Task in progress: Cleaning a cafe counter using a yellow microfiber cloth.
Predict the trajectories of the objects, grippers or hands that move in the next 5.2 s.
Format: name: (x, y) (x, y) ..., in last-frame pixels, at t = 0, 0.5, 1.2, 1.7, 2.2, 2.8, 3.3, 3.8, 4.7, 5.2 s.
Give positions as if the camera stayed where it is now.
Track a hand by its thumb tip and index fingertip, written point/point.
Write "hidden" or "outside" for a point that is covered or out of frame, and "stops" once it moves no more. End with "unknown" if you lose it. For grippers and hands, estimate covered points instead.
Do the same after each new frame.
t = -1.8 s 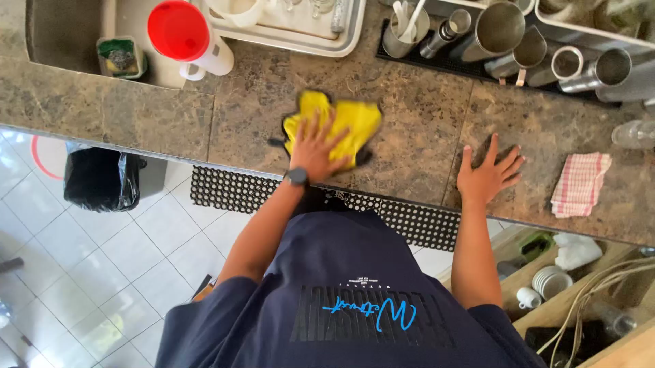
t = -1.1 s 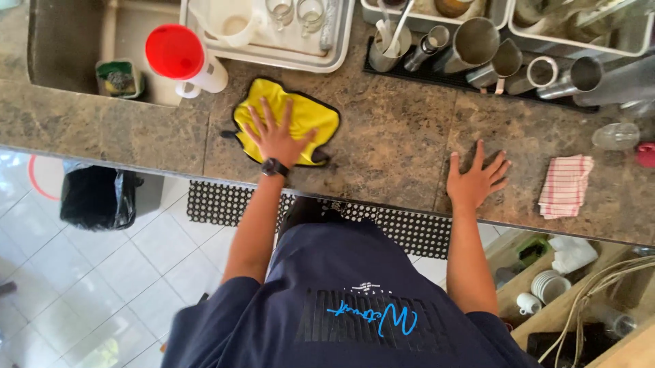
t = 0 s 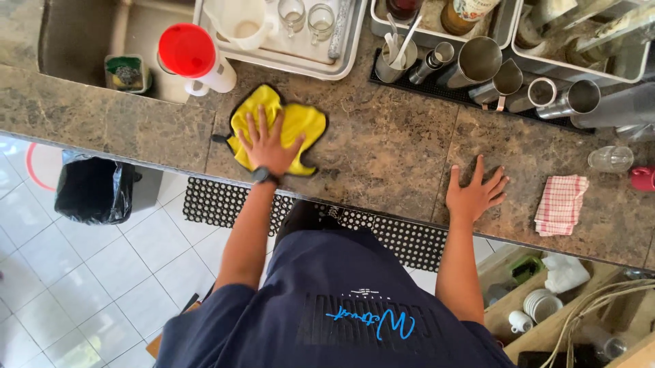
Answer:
yellow microfiber cloth: (276, 130) (274, 150) (275, 145) (330, 156) (331, 160) (452, 178) (447, 170) (410, 185) (430, 144) (442, 155)
left hand: (304, 138)/(283, 111) (298, 159)/(282, 132) (302, 145)/(280, 123) (351, 172)/(339, 146) (295, 163)/(289, 144) (297, 166)/(284, 143) (296, 165)/(283, 142) (294, 167)/(283, 145) (296, 163)/(286, 144) (295, 159)/(286, 137)
right hand: (455, 167)/(480, 157) (454, 168)/(480, 158) (430, 170)/(450, 152) (420, 167)/(439, 154) (319, 188)/(322, 158) (428, 172)/(464, 155) (425, 174)/(441, 157) (389, 203)/(396, 180) (406, 150)/(428, 124) (415, 156)/(435, 133)

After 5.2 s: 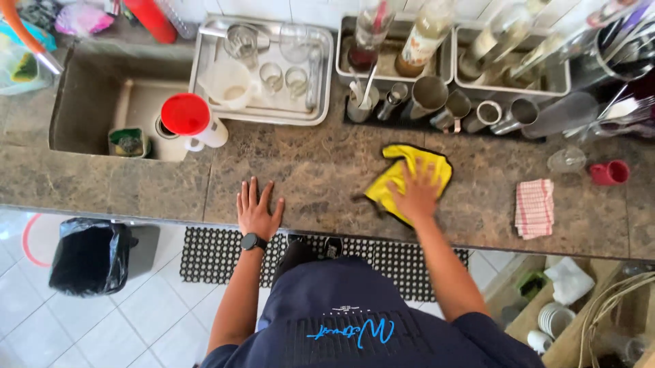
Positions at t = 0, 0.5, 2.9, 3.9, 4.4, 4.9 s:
yellow microfiber cloth: (411, 182) (400, 198) (372, 179) (322, 192) (316, 178) (321, 164)
left hand: (283, 201)/(273, 182) (282, 203)/(270, 184) outside (259, 205)/(248, 183) stops
right hand: (388, 185)/(402, 164) (382, 200)/(391, 177) (351, 176)/(368, 158) (305, 206)/(306, 180) (292, 195)/(300, 166) (286, 178)/(306, 143)

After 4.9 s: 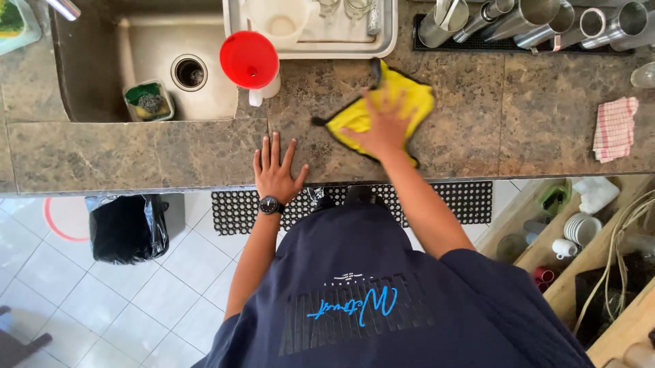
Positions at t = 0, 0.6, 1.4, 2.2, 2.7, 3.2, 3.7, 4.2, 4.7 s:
yellow microfiber cloth: (382, 112) (351, 134) (341, 118) (353, 104) (353, 128) (352, 134) (379, 128) (385, 122) (413, 139)
left hand: (308, 164)/(295, 139) (364, 146)/(355, 115) (355, 145)/(336, 111) (356, 117)/(346, 87) (353, 141)/(351, 112) (351, 157)/(343, 126) (377, 143)/(372, 112) (379, 132)/(371, 108) (407, 163)/(409, 137)
right hand: (339, 131)/(361, 86) (362, 168)/(361, 141) (346, 119)/(354, 89) (360, 116)/(371, 86) (358, 144)/(366, 115) (369, 155)/(367, 129) (394, 145)/(397, 118) (396, 132)/(397, 105) (422, 165)/(423, 140)

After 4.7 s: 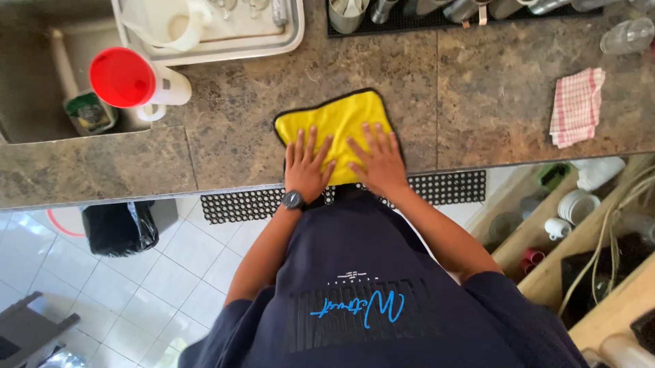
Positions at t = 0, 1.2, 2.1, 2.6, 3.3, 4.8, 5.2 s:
yellow microfiber cloth: (338, 138) (304, 145) (267, 135) (309, 144) (279, 135) (284, 128) (313, 132)
left hand: (335, 163)/(332, 136) (320, 150)/(314, 123) (286, 124)/(263, 105) (327, 145)/(315, 114) (295, 130)/(272, 106) (317, 115)/(287, 94) (329, 134)/(321, 109)
right hand: (350, 164)/(348, 138) (435, 112)/(456, 84) (424, 118)/(442, 91) (424, 117)/(442, 92) (428, 115)/(446, 92) stops

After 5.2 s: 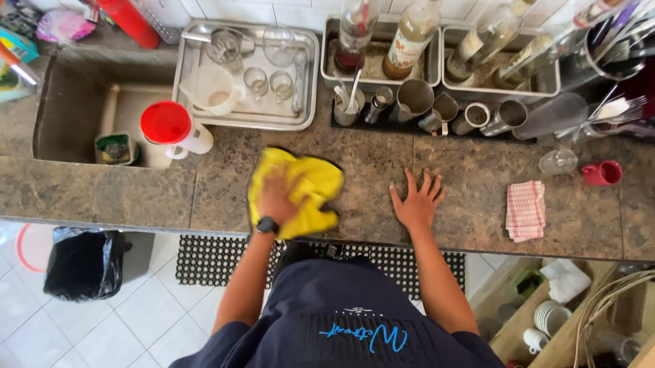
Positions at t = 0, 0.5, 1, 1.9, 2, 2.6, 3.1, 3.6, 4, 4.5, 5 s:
yellow microfiber cloth: (295, 191) (315, 199) (286, 178) (356, 193) (360, 191) (370, 192) (363, 175) (384, 173) (364, 202) (363, 178) (407, 194)
left hand: (308, 195)/(304, 174) (333, 215)/(337, 192) (312, 168)/(299, 150) (374, 204)/(378, 184) (348, 202)/(352, 183) (277, 205)/(261, 186) (273, 202)/(258, 185) stops
right hand: (391, 188)/(406, 170) (391, 188)/(407, 171) (392, 188)/(406, 173) (404, 187)/(416, 170) (386, 193)/(399, 174) (348, 200)/(354, 174) (331, 185)/(339, 152) (354, 176)/(363, 150) (338, 218)/(338, 191) (335, 180)/(343, 153) (381, 184)/(400, 165)

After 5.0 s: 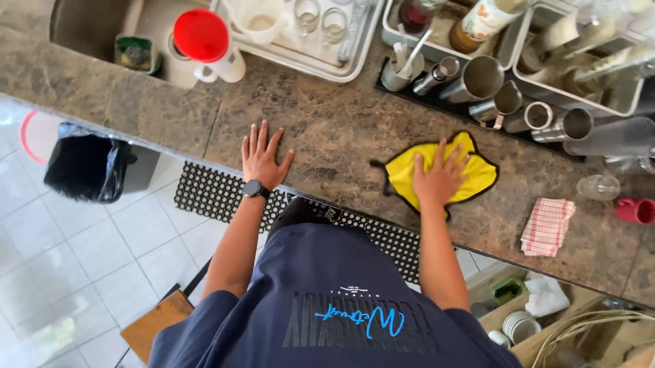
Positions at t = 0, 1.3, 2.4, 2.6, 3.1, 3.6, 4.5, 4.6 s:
yellow microfiber cloth: (441, 174) (389, 168) (234, 140) (291, 129) (251, 136) (264, 149) (308, 118) (303, 115)
left hand: (293, 151)/(282, 129) (196, 135)/(172, 116) (183, 132)/(166, 116) (185, 134)/(167, 117) stops
right hand: (417, 156)/(442, 140) (377, 151)/(399, 138) (209, 164)/(202, 144) (275, 125)/(286, 105) (226, 144)/(231, 126) (241, 175)/(235, 150) (284, 120)/(298, 94) (278, 118)/(295, 90)

